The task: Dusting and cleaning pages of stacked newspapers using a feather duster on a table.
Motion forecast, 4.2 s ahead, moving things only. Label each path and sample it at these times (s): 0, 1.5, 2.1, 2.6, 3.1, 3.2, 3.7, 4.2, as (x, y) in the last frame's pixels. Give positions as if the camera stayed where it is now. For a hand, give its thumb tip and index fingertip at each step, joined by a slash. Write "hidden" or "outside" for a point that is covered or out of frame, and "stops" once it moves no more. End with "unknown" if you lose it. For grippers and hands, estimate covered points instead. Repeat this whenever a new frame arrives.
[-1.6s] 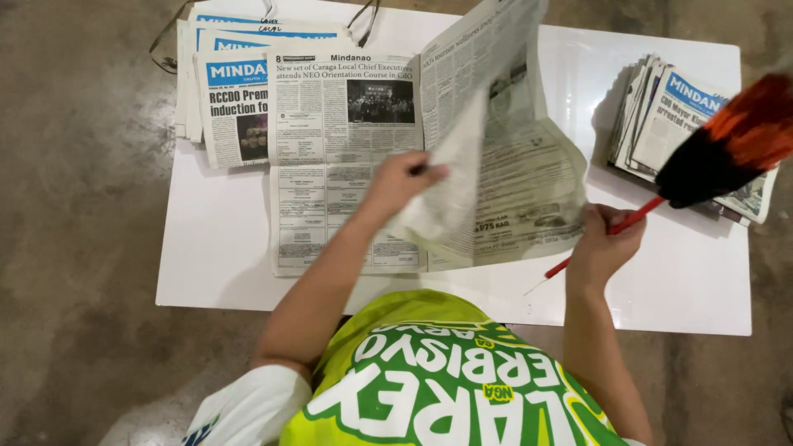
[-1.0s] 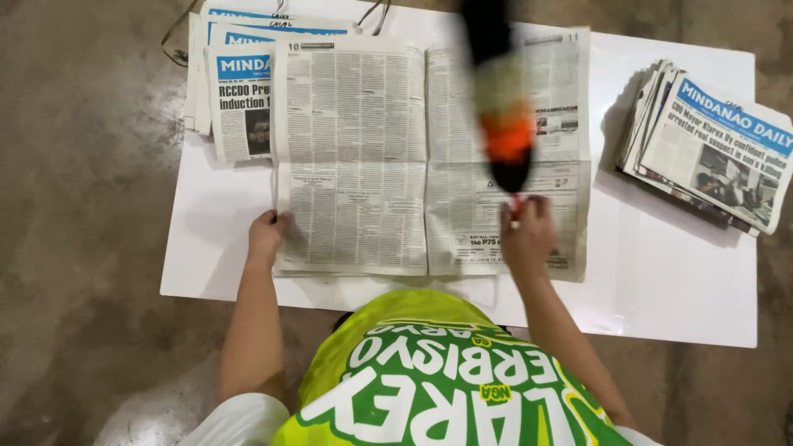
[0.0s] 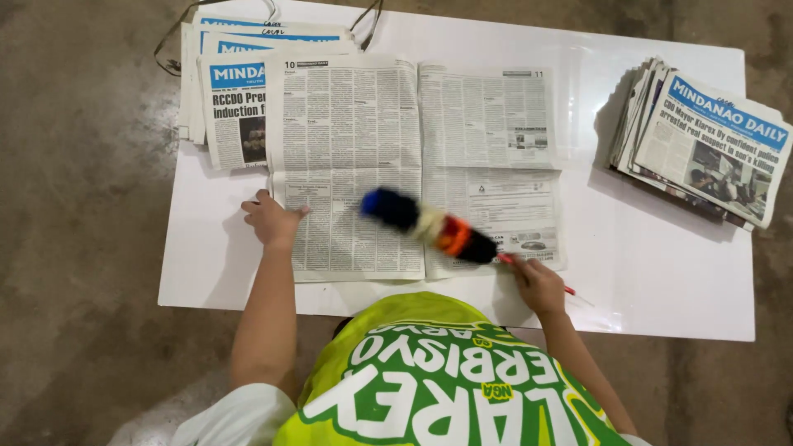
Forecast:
multicolored feather duster: (451, 234) (482, 165) (550, 164) (652, 130) (438, 213) (482, 183) (520, 174) outside
newspaper with 'Telcos, groups meet' headline: (420, 171) (475, 166) (466, 174) (484, 116) (400, 207) (395, 207) (397, 174) (659, 86)
left hand: (305, 208)/(267, 197) (406, 198)/(416, 175) (422, 189)/(423, 155) (432, 163)/(438, 150) (365, 251)/(360, 245) (363, 251)/(345, 230) (333, 197)/(333, 172) (513, 115)/(504, 102)
right hand: (516, 267)/(515, 260) (521, 237)/(524, 225) (555, 231)/(561, 228) (596, 219)/(596, 208) (492, 259)/(491, 248) (519, 249)/(521, 239) (545, 245)/(548, 243) (744, 210)/(720, 214)

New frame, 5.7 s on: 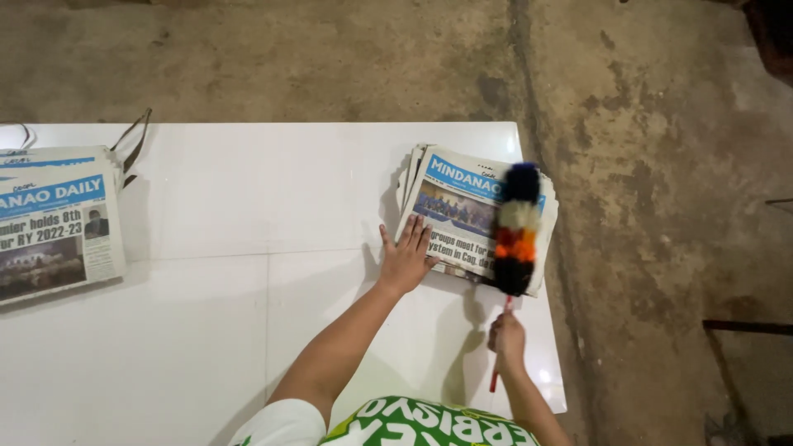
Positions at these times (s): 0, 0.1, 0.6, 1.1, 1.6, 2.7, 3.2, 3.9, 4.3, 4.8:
multicolored feather duster: (515, 244) (525, 242) (379, 241) (378, 230) (405, 232) (375, 276) (436, 180) (300, 217) (312, 234) (435, 206)
newspaper with 'Telcos, groups meet' headline: (477, 217) (537, 206) stops
newspaper with 'RCCDO Premier' headline: (43, 233) (43, 233) (43, 233) (6, 215) (86, 253) (329, 256) (383, 279) (97, 344) (126, 373) (219, 312)
left hand: (439, 257)/(428, 225) (432, 257)/(420, 220) (203, 240)/(201, 212) (170, 242)/(179, 228) (258, 281)/(262, 265) (268, 270)/(265, 263) (396, 293)/(392, 287) (218, 294)/(245, 291) (224, 285)/(230, 286) (221, 309)/(216, 301)
right hand: (508, 310)/(499, 328) (512, 304)/(503, 329) (378, 303)/(375, 327) (376, 285)/(369, 309) (393, 278)/(381, 306) (429, 315)/(427, 303) (393, 277)/(413, 275) (269, 335)/(290, 307) (287, 333)/(314, 329) (430, 277)/(445, 278)

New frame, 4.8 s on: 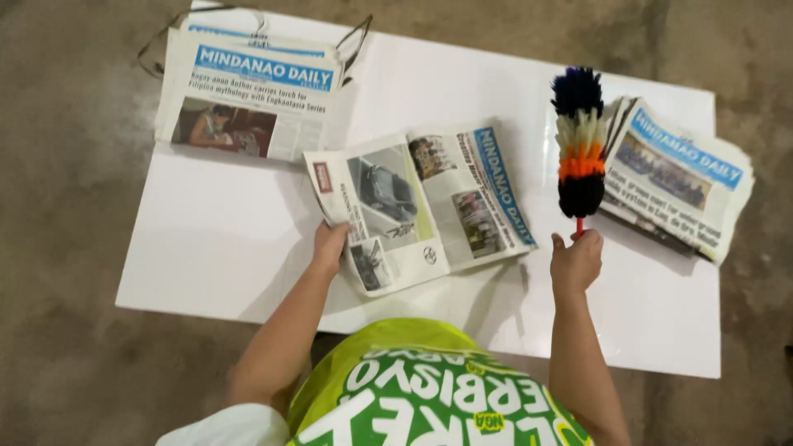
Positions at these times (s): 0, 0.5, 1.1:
multicolored feather duster: (581, 164) (507, 205) (496, 190)
left hand: (353, 223)/(340, 216) (342, 220)/(339, 223) (356, 226)/(351, 228)
right hand: (554, 233)/(574, 236) (526, 282)/(525, 265) (512, 266)/(510, 239)

